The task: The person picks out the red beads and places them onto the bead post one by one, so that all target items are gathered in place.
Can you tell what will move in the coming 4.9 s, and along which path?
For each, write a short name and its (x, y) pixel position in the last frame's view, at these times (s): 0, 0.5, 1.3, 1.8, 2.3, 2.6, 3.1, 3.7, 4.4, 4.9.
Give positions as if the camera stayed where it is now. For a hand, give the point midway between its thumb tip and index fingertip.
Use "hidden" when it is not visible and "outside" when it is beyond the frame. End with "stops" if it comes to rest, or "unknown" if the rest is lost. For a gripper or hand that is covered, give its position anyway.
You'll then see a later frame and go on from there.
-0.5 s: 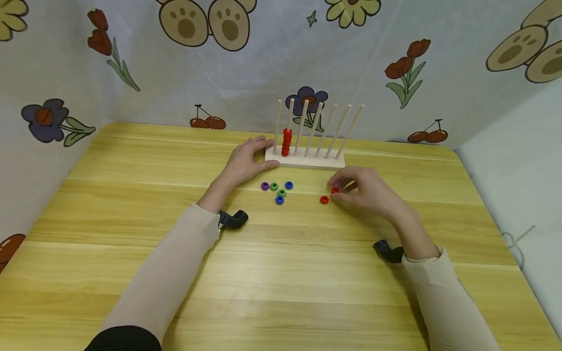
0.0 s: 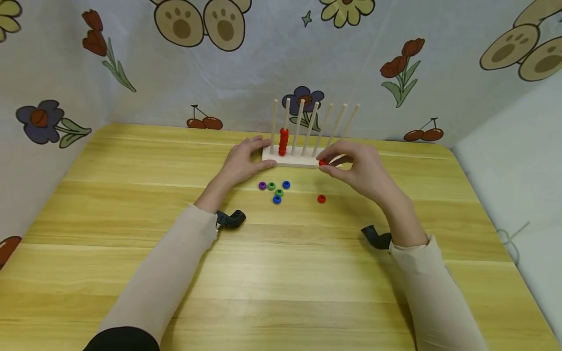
red bead: (322, 163) (308, 124) (291, 96) (288, 99) (285, 126) stops
right hand: (324, 166) (310, 124) (290, 93) (288, 96) (288, 100) (297, 100) (321, 121) (343, 145) (332, 181) (324, 198)

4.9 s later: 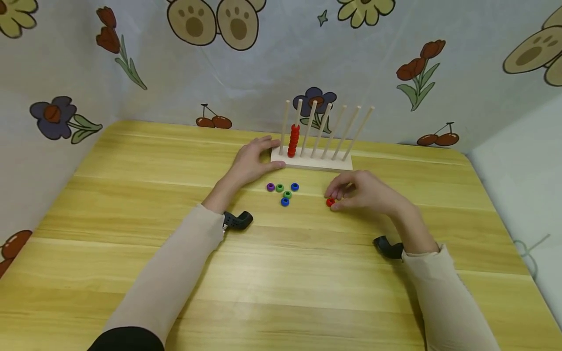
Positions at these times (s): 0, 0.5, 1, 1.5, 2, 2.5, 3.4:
red bead: (330, 202) (331, 178) (337, 140) (336, 85) (306, 95) (305, 98) (295, 119)
right hand: (333, 202) (333, 182) (339, 141) (337, 84) (309, 93) (306, 95) (301, 103)

